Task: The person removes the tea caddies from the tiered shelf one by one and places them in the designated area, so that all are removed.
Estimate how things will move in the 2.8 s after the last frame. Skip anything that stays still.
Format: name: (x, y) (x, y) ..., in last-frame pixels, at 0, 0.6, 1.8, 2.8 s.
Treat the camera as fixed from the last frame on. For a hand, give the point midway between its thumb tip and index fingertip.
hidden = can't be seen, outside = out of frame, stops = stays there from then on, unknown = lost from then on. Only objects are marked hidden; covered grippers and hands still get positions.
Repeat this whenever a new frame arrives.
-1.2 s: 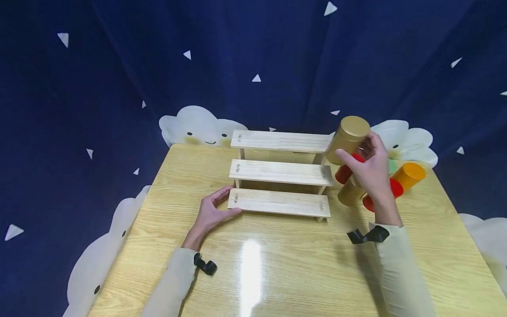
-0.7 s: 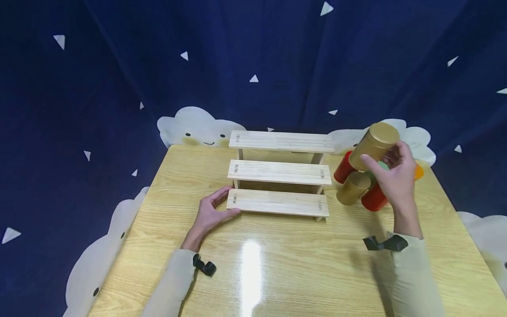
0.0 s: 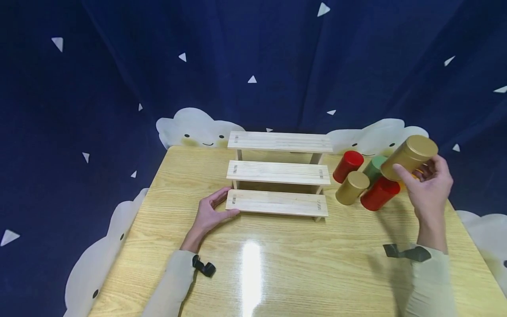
gold tea caddy: (409, 158) (428, 170) (410, 197) (407, 198)
right hand: (411, 158) (430, 171) (410, 199) (413, 198)

